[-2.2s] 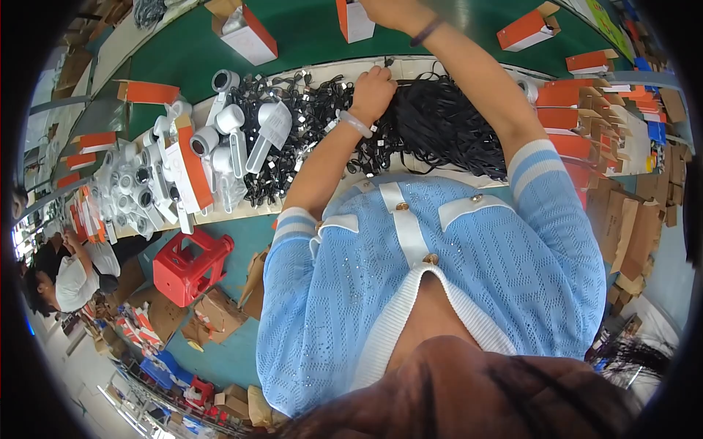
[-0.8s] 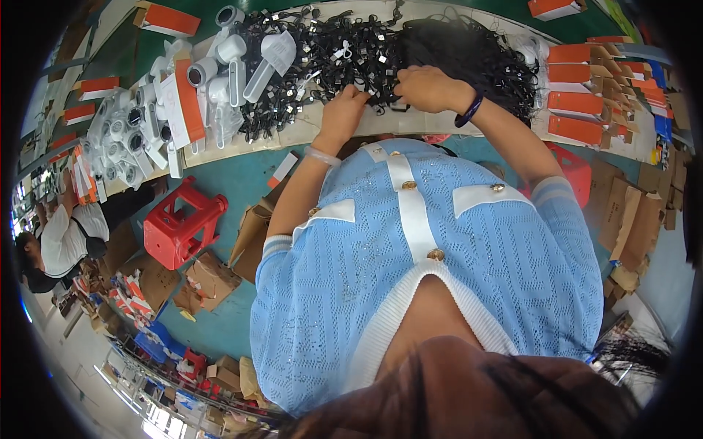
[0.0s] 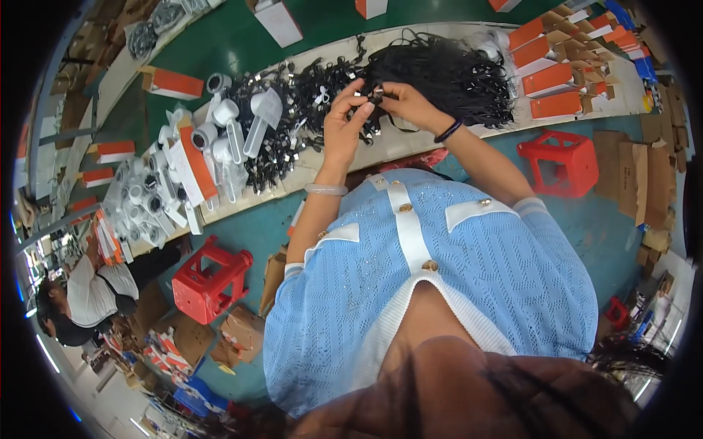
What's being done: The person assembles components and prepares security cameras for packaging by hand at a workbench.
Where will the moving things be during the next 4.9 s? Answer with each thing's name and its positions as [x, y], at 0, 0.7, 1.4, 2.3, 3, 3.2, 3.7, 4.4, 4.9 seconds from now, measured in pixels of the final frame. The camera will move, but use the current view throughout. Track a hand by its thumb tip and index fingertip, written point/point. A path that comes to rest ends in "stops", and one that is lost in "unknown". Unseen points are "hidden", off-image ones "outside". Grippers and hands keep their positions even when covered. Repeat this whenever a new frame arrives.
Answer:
black USB cable: [371, 97] [379, 95] [388, 96] [443, 96] [531, 120] [580, 106] hidden hidden hidden
orange and white carton: [558, 105] [558, 105] [558, 105] [558, 105] [558, 105] [558, 105] [555, 104] [500, 32] outside
left hand: [371, 106]/[368, 100] [362, 87]/[363, 85] [375, 93]/[376, 90] [437, 87]/[436, 85] [495, 114]/[499, 111] [468, 117]/[471, 115] [422, 130]/[427, 128] [356, 116]/[358, 112] [365, 70]/[356, 74]
right hand: [375, 101]/[371, 100] [391, 95]/[392, 101] [405, 95]/[403, 99] [438, 117]/[441, 111] [539, 122]/[536, 118] [583, 111]/[589, 109] [561, 123]/[569, 99] [513, 40]/[514, 25] outside

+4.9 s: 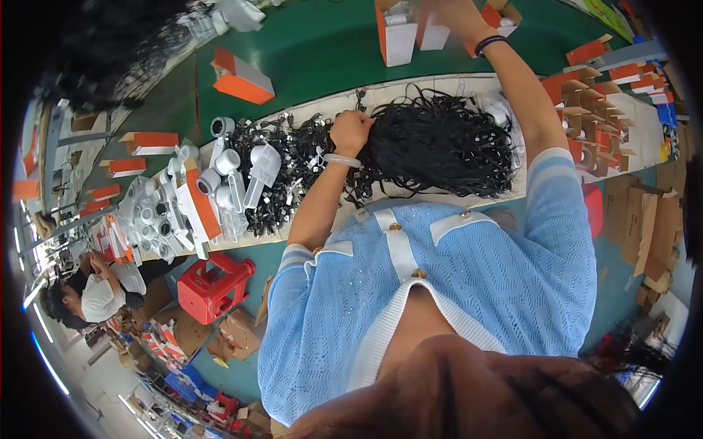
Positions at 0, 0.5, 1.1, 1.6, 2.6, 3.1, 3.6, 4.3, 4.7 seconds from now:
black USB cable: [362, 108] [367, 123] [366, 155] [361, 115] [364, 96] [390, 99] [432, 81] [480, 8] hidden
orange and white carton: [434, 27] [519, 34] stops
left hand: [359, 127]/[351, 130] [362, 116]/[353, 115] [381, 163]/[380, 157] [341, 113]/[347, 101] [357, 110]/[359, 105] [380, 102]/[380, 94] [417, 120]/[419, 88] [401, 124]/[416, 114] [356, 152]/[367, 141]
right hand: [410, 26]/[403, 14] [370, 141]/[364, 117] [314, 146]/[300, 122] [377, 127]/[387, 129] [370, 121]/[372, 120] [392, 109]/[381, 89] [429, 86]/[424, 78] [492, 18]/[489, 7] [492, 24]/[489, 7]

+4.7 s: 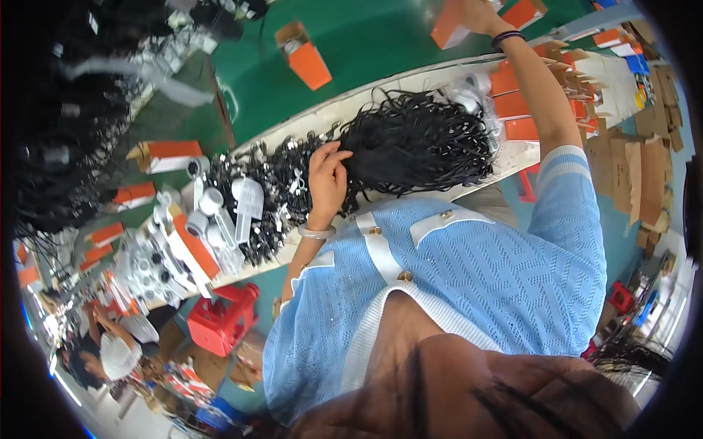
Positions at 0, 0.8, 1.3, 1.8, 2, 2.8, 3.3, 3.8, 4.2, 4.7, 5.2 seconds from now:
black USB cable: hidden [375, 97] [331, 130] [356, 136] [341, 119] [332, 132] [351, 107] hidden hidden hidden hidden
black USB cable: hidden hidden hidden hidden hidden hidden hidden hidden hidden [356, 114] [342, 105]
left hand: [338, 165]/[348, 153] [371, 102]/[368, 100] [324, 145]/[319, 125] [355, 139]/[348, 129] [321, 117]/[318, 111] [324, 137]/[324, 130] [347, 122]/[343, 115] [364, 140]/[366, 130] [359, 135]/[362, 128] [361, 114]/[357, 111] [315, 99]/[312, 91]
right hand: [465, 15]/outside [388, 116]/[381, 78] [321, 177]/[331, 156] [361, 162]/[335, 116] [357, 139]/[354, 145] [352, 142]/[343, 137] [357, 112]/[344, 101] outside [431, 1]/[434, 3] [419, 11]/[419, 12] [355, 122]/[344, 104]

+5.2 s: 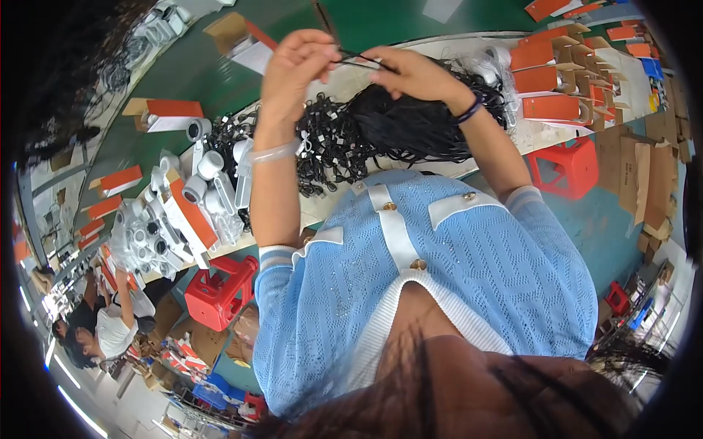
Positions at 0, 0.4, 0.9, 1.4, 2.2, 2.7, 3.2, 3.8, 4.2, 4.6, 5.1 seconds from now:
black USB cable: [358, 59] [344, 86] [334, 85] [329, 93] [327, 117] [338, 69] outside hidden hidden hidden hidden
black USB cable: hidden hidden hidden hidden hidden hidden hidden hidden [361, 97] [334, 100] [333, 110]
left hand: [329, 51]/[326, 43] [353, 109]/[350, 76] [310, 95]/[305, 93] [323, 104]/[316, 97] [323, 123]/[321, 117] [341, 100]/[334, 80] [317, 115]/[314, 105] [365, 103]/[357, 105] [357, 103]/[350, 108] [312, 100]/[311, 99] [324, 111]/[319, 108]
right hand: [371, 79]/[359, 60] [313, 108]/[282, 101] [363, 86]/[367, 76] [344, 77]/[352, 86] [345, 127]/[345, 124] [339, 60]/[332, 62] outside [382, 30]/[367, 23] [373, 99]/[361, 86] [360, 103]/[357, 96] [356, 124]/[347, 108]

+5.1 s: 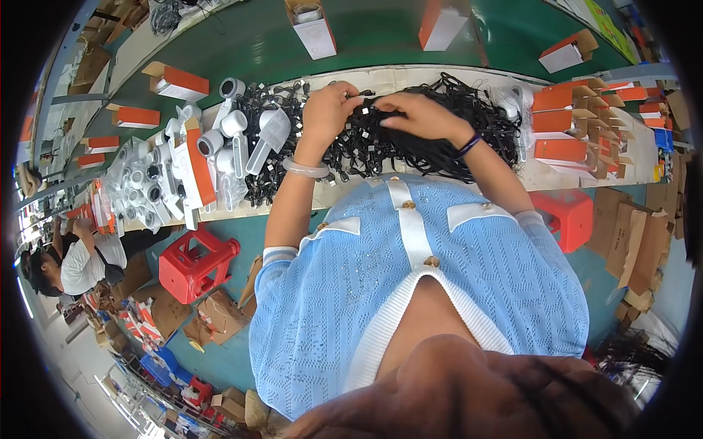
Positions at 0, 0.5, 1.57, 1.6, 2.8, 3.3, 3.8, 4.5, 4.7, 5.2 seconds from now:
black USB cable: [368, 103] [353, 69] [367, 100] [368, 99] [376, 107] [384, 78] hidden hidden hidden hidden
black USB cable: hidden hidden hidden hidden hidden hidden hidden [376, 96] [387, 97] [348, 66]
left hand: [360, 102]/[355, 99] [361, 88]/[366, 80] [357, 101]/[353, 95] [357, 103]/[353, 97] [365, 118]/[368, 112] [381, 87]/[377, 82] [368, 116]/[369, 104] [378, 87]/[375, 91] [381, 100]/[370, 101] [319, 58]/[317, 52]
right hand: [386, 120]/[381, 105] [350, 80]/[323, 63] [385, 95]/[385, 103] [385, 96]/[385, 104] [387, 111]/[388, 114] [402, 78]/[389, 81] outside [398, 63]/[395, 54] [390, 90]/[384, 81] [390, 80]/[378, 69]

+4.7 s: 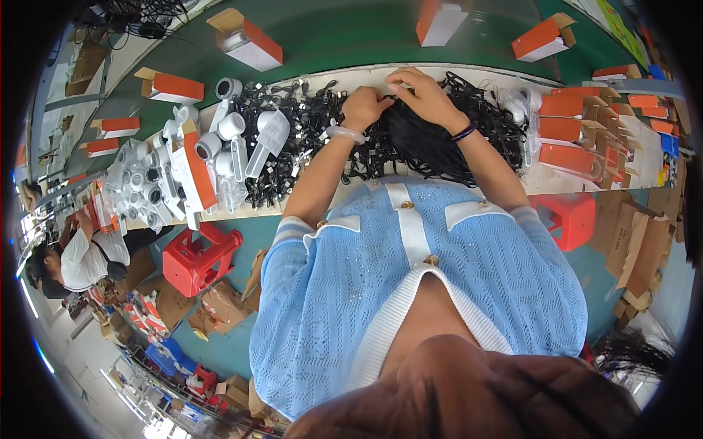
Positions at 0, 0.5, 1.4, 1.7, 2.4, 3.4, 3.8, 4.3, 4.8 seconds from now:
black USB cable: [391, 95] [349, 69] [339, 93] [343, 77] [399, 105] hidden hidden hidden hidden
orange and white carton: [569, 160] [569, 160] [569, 160] [569, 160] [569, 160] [569, 160] [568, 166] [493, 46] [537, 38]
left hand: [385, 97]/[374, 98] [318, 59]/[316, 52] [324, 94]/[317, 90] [335, 97]/[333, 89] [385, 109]/[390, 103] [443, 140]/[455, 139] [419, 141]/[428, 139] [378, 97]/[375, 92] [383, 76]/[381, 69]
right hand: [394, 90]/[389, 79] [394, 86]/[382, 73] [357, 102]/[363, 98] [357, 68]/[360, 71] [410, 109]/[406, 107] [587, 163]/[593, 151] [571, 183]/[578, 173] [512, 55]/[516, 44] [448, 26]/[448, 7]

